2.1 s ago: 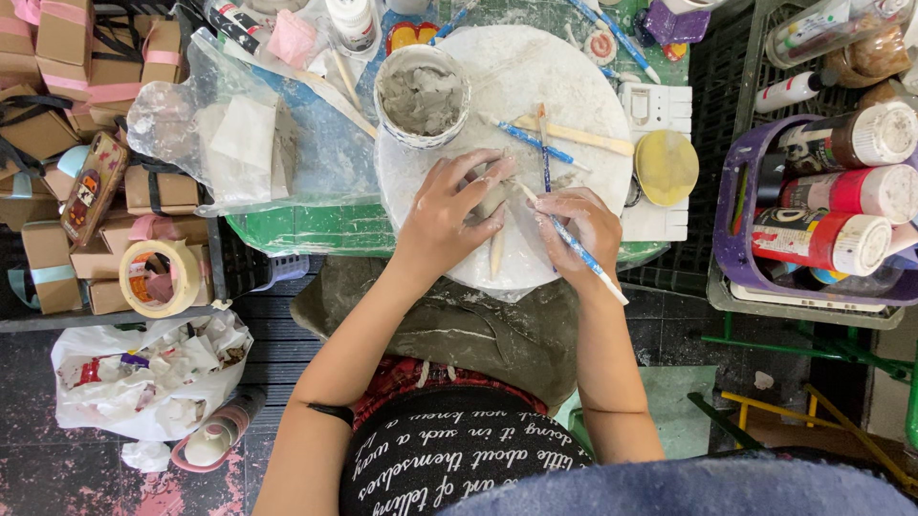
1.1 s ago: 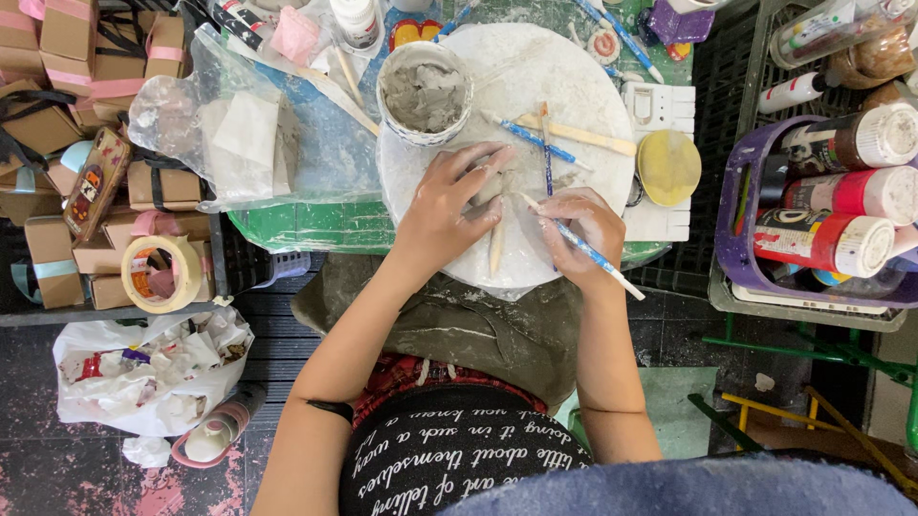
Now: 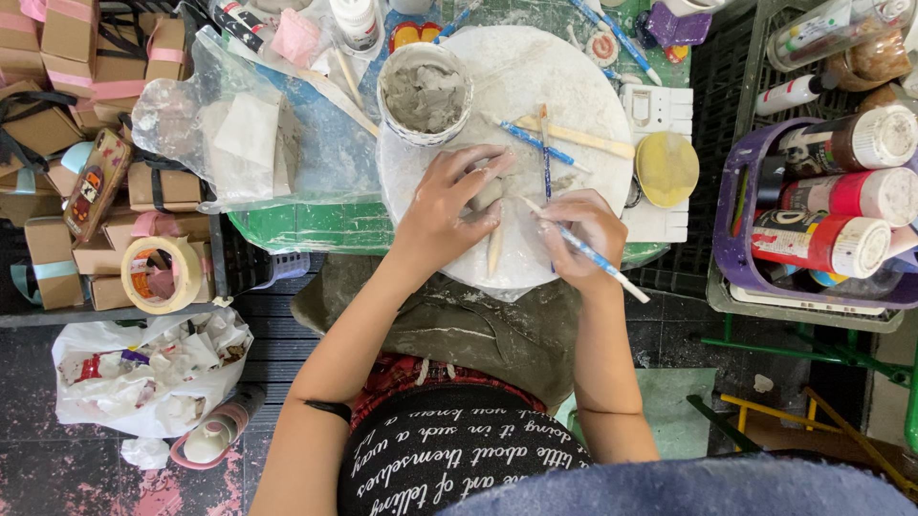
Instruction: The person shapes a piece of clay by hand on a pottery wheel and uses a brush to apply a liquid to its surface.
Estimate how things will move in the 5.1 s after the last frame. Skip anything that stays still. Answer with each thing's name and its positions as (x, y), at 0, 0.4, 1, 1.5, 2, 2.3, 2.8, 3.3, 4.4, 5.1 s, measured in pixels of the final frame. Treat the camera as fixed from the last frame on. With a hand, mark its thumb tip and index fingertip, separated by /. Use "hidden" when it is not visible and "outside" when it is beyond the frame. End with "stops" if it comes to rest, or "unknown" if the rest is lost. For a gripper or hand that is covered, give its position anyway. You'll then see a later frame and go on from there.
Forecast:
blue-handled brush with white ends: (584, 249) (611, 251) (619, 250) (600, 288) (610, 281) (632, 254) (620, 255) (560, 241) stops
small gray clay figure: (485, 191) (475, 177) (464, 185) (467, 167) (467, 167) (467, 167) (467, 167) (467, 167) (475, 212) (476, 201)
left hand: (497, 210)/(510, 159) (490, 198)/(469, 152) (472, 209)/(453, 160) (469, 258)/(479, 247) (457, 237)/(451, 235) (422, 183)/(407, 180) (420, 102)/(431, 63) (435, 237)/(407, 179) (444, 226)/(460, 197) (462, 231)/(461, 176)
right hand: (542, 218)/(549, 211) (569, 219)/(575, 209) (557, 220)/(561, 208) (525, 270)/(522, 264) (527, 248)/(524, 241) (563, 215)/(566, 207) (551, 217)/(556, 207) (560, 215)/(533, 180) (492, 215)/(492, 210) (499, 181)/(503, 169)

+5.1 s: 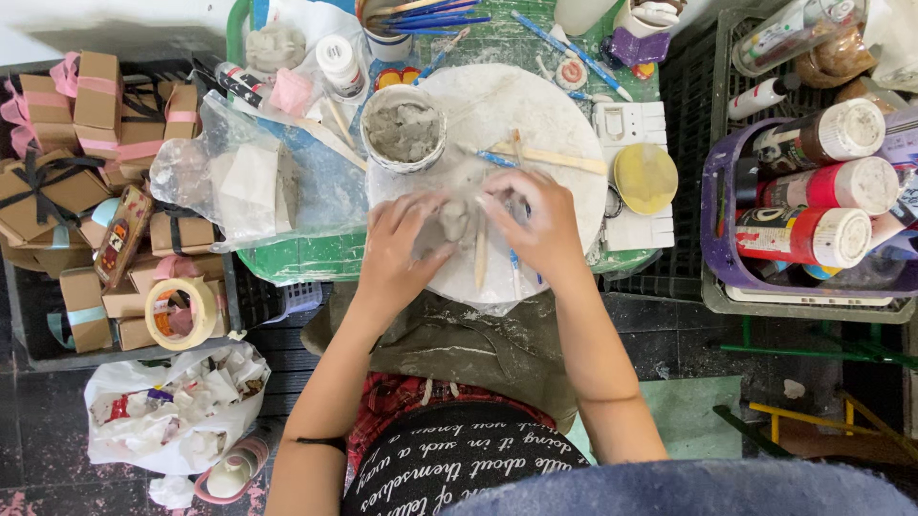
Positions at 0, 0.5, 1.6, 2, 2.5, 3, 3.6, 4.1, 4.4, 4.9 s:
small gray clay figure: (455, 219) (479, 208) (477, 209) (473, 208) (469, 210) stops
left hand: (452, 249)/(444, 198) (482, 238)/(470, 181) (487, 230)/(472, 182) (485, 227)/(467, 179) (484, 230)/(467, 183) (491, 230)/(466, 180) (483, 236)/(465, 185) (488, 230)/(462, 182) stops
right hand: (482, 200)/(484, 188) (479, 221)/(491, 177) (511, 217)/(513, 180) (527, 199)/(524, 203) (467, 148)/(444, 133) (496, 165)/(484, 152) (485, 221)/(487, 186) (541, 188)/(539, 180) (491, 224)/(490, 211) (555, 209)/(556, 211)

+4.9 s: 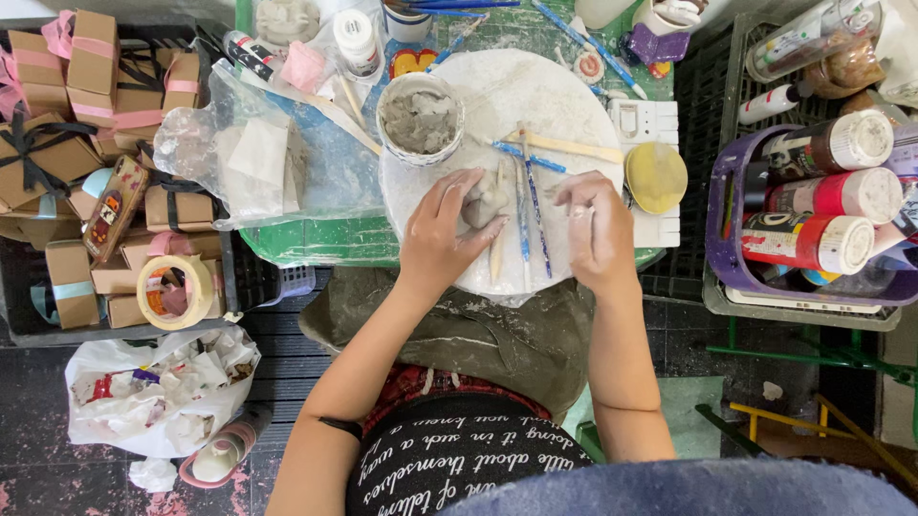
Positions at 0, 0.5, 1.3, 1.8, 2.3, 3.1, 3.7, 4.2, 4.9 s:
blue-handled brush with white ends: (522, 229) (522, 229) (522, 229) (522, 229) (522, 229) (522, 229) (548, 209) (574, 278) (528, 270)
small gray clay figure: (485, 199) (489, 201) (474, 204) (456, 209) (473, 197) (465, 197) (461, 196) (468, 195) (468, 198)
left hand: (502, 222)/(477, 171) (507, 227)/(481, 170) (484, 238)/(479, 173) (448, 231)/(467, 165) (486, 215)/(473, 160) (478, 216)/(461, 169) (477, 213)/(454, 162) (483, 212)/(459, 163) (483, 217)/(463, 167)
right hand: (570, 202)/(570, 204) (559, 193)/(561, 184) (549, 174)/(538, 150) (534, 183)/(532, 170) (530, 184)/(533, 169) (523, 219)/(522, 206) (529, 219)/(540, 197) (545, 239)/(551, 219) (489, 250)/(500, 236)

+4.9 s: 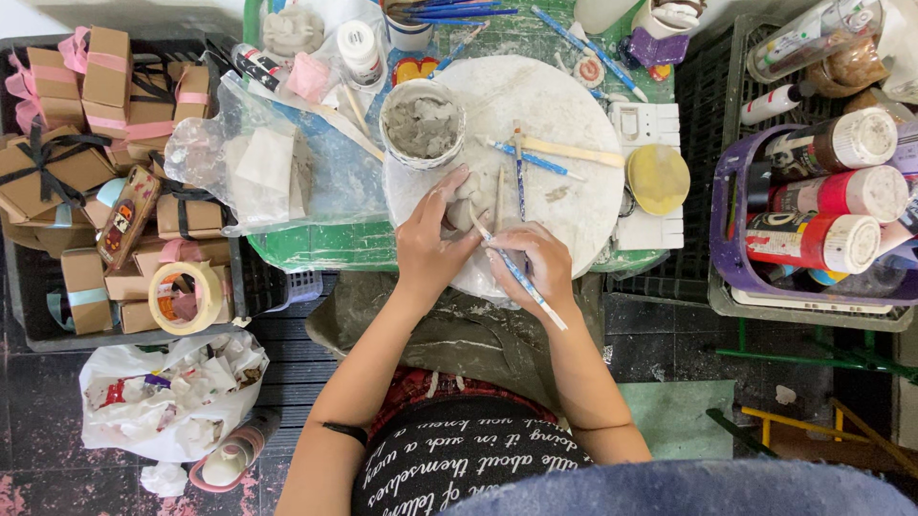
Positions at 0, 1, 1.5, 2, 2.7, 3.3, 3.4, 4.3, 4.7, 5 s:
blue-handled brush with white ends: (519, 275) (540, 258) (548, 256) (557, 258) (542, 255) (555, 254) (565, 255) (555, 248) (581, 246) (587, 240)
right hand: (490, 254)/(499, 241) (506, 246)/(511, 233) (514, 247)/(518, 234) (523, 246)/(526, 236) (508, 246)/(513, 232) (518, 245)/(524, 233) (525, 245)/(529, 235) (516, 241)/(520, 231) (537, 239)/(543, 230) (554, 214)/(551, 198)

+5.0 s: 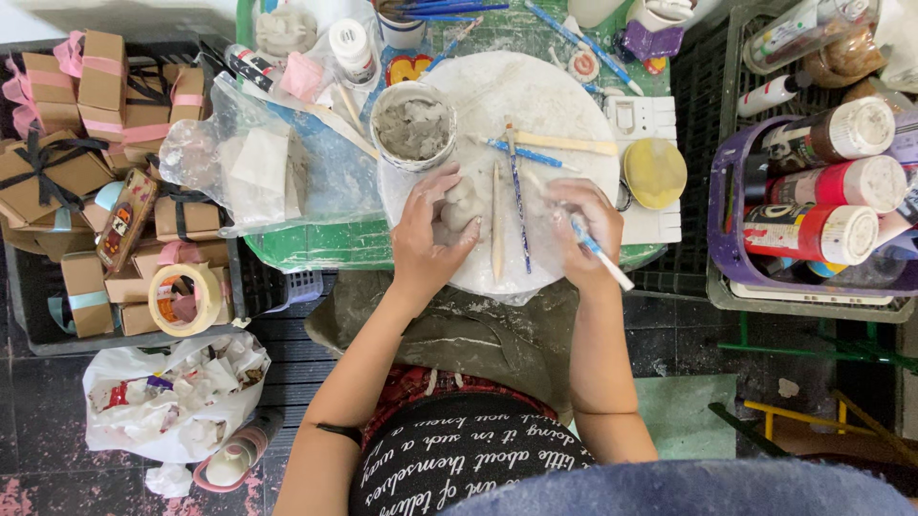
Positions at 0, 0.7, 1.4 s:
blue-handled brush with white ends: (582, 236) (568, 231) (562, 234)

